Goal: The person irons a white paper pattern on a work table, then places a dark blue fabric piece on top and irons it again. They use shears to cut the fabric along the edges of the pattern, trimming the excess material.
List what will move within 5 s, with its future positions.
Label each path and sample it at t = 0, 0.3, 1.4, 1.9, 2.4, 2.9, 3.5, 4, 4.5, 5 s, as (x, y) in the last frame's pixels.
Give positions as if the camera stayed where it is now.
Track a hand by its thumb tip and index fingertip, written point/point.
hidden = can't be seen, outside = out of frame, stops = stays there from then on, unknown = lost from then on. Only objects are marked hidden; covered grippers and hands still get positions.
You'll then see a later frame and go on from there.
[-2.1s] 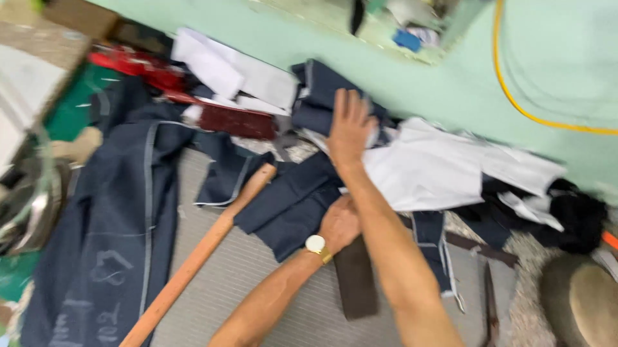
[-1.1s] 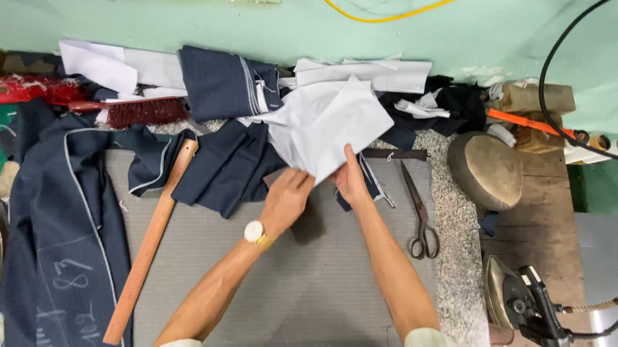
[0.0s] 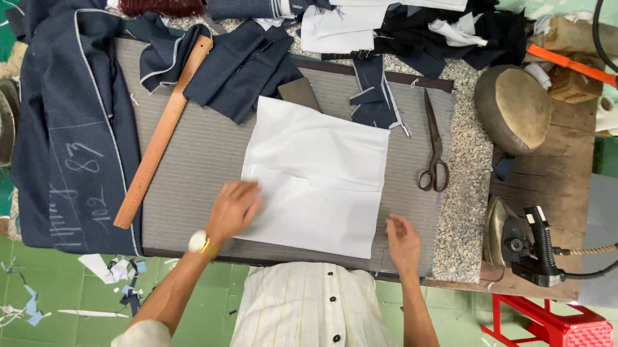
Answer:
white pattern sheet: (314, 178) (314, 178) (314, 178) (314, 178) (317, 179) (317, 179) (317, 173) (507, 82) (340, 128) (331, 166)
dark brown rectangular block: (299, 94) (305, 96) (331, 60) (329, 69) (329, 69) (329, 69) (329, 69) (329, 69) hidden hidden
left hand: (262, 200)/(262, 189) (290, 94)/(301, 83) (312, 85)/(321, 73) (290, 190)/(294, 178) (279, 197)/(292, 188) (287, 215)/(307, 207) (273, 162)/(282, 156) (141, 22)/(144, 34) (272, 186)/(283, 181) (272, 227)/(274, 213)
right hand: (387, 223)/(388, 217) (358, 200)/(358, 189) (360, 204)/(363, 187) (360, 204)/(359, 193) (369, 205)/(364, 200) (354, 215)/(352, 198) (364, 190)/(368, 184) (586, 106)/(610, 78) (393, 197)/(380, 187) (373, 235)/(380, 217)

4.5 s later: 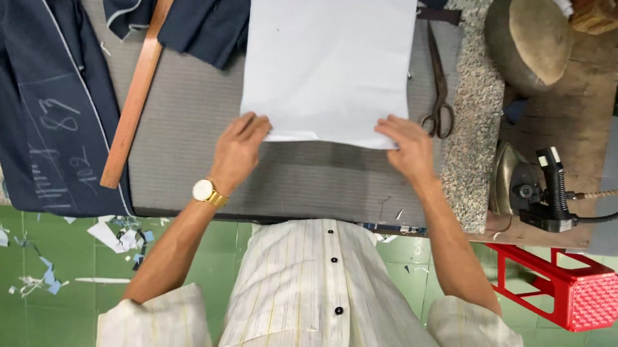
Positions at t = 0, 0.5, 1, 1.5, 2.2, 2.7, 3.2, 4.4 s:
white pattern sheet: (328, 63) (323, 111) (324, 86) stops
left hand: (258, 133)/(269, 126) (262, 179)/(263, 164) (293, 134)/(287, 106) (285, 136)/(275, 108) (307, 110)/(303, 77) (311, 147)/(306, 113) (308, 116)/(302, 80) (346, 181)/(347, 146)
right hand: (391, 141)/(376, 129) (371, 185)/(378, 164) (360, 132)/(379, 107) (365, 140)/(387, 116) (346, 133)/(371, 109) (356, 98)/(372, 72) (319, 118)/(329, 91) (533, 174)/(559, 174)

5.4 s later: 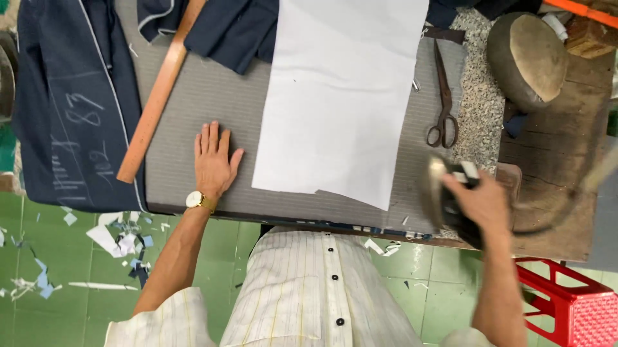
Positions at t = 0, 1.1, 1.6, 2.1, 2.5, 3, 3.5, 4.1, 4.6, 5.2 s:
navy fabric piece with white stitched edges: (158, 17) (158, 17) (158, 17) (158, 17) (158, 17) (158, 17) (158, 17) (155, 5) outside (158, 77)
steam iron with black handle: (456, 200) (385, 123) (283, 132) (323, 156) (399, 181) (312, 126) (258, 170) (384, 198) (324, 167) (293, 144)
left hand: (241, 149)/(228, 130) (227, 141)/(219, 124) (203, 123)/(206, 116) (298, 111)/(301, 87) (294, 113)/(297, 90) (203, 133)/(202, 122) (202, 103)/(199, 101) (176, 50)/(159, 36) outside/(85, 1) (125, 31)/(134, 44)
right hand: (441, 178)/(459, 179) (391, 88)/(399, 113) (257, 114)/(276, 115) (304, 138)/(322, 145) (402, 147)/(412, 166) (292, 108)/(312, 119) (217, 171)/(240, 173) (376, 169)/(387, 190) (300, 151)/(316, 155) (258, 127)/(277, 133)

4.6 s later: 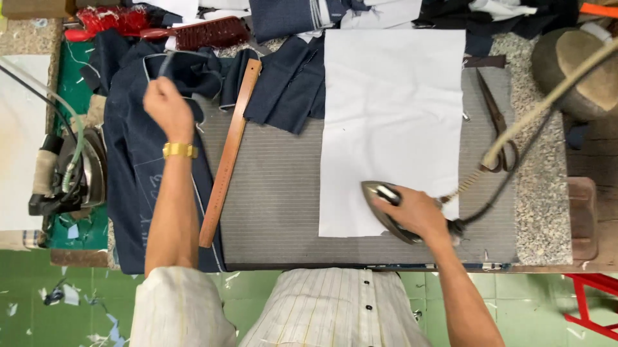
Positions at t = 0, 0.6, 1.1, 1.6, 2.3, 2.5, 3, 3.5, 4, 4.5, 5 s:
navy fabric piece with white stitched edges: (188, 73) (241, 152) (435, 189) (407, 199) (399, 194) (399, 194) (394, 194) (394, 156) (388, 186) stops
steam iron with black handle: (398, 212) (358, 192) (484, 227) outside (616, 208) stops
left hand: (160, 80)/(169, 97) (218, 124)/(223, 132) (416, 151)/(426, 147) (370, 199)/(359, 181) (359, 180)/(353, 188) (376, 186)/(354, 173) (352, 180)/(355, 179) (345, 186)/(359, 179) (344, 214)/(354, 207) (339, 217)/(348, 212) (338, 221)/(345, 217)
right hand: (373, 200)/(385, 200) (328, 181)/(343, 183) (467, 205)/(481, 218) (610, 215)/outside outside (504, 177)/(501, 170) (443, 166)/(441, 162) (455, 190)/(452, 183) (442, 218)/(437, 214) (439, 220)/(437, 215) (438, 223)/(437, 221)

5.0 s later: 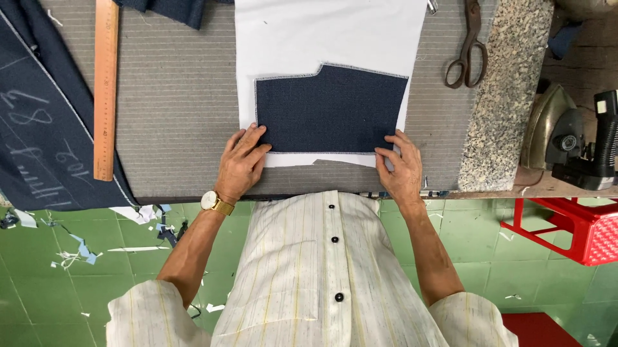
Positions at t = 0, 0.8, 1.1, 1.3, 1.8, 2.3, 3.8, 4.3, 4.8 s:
steam iron with black handle: (570, 141) (570, 141) (570, 141) (570, 141) (572, 136) (574, 141) (387, 105) (331, 106) (263, 128)
left hand: (264, 151)/(270, 147) (306, 118)/(294, 81) (307, 120)/(297, 83) (300, 117)/(289, 82) (211, 145)/(192, 132) (212, 165)/(197, 156) (187, 117)/(175, 106) stops
right hand: (378, 153)/(375, 151) (346, 111)/(367, 82) (346, 112)/(368, 82) (358, 114)/(379, 85) (585, 128)/(613, 119) (588, 115)/(596, 123) (375, 69)/(397, 71) (306, 78)/(328, 76) (216, 125)/(239, 118)

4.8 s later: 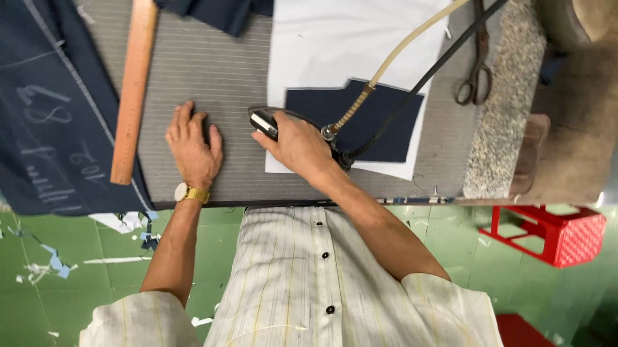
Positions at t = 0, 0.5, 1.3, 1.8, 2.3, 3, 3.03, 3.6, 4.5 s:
steam iron with black handle: (295, 137) (423, 135) (303, 130) (383, 119) (389, 139) (350, 116) (363, 116) (481, 181) (572, 152)
left hand: (213, 126)/(205, 114) (214, 126)/(207, 115) (213, 127)/(206, 115) (213, 127)/(206, 115) (214, 126)/(206, 115) (214, 128)/(207, 116) (214, 128)/(207, 117) (218, 130)/(211, 116) (234, 182)/(228, 177)
right hand: (258, 133)/(275, 126) (418, 101)/(429, 115) (261, 122)/(277, 121) (376, 87)/(384, 94) (372, 123)/(386, 124) (318, 96)/(331, 96) (331, 92)/(344, 93) (484, 148)/(482, 164) (593, 117)/(614, 128)

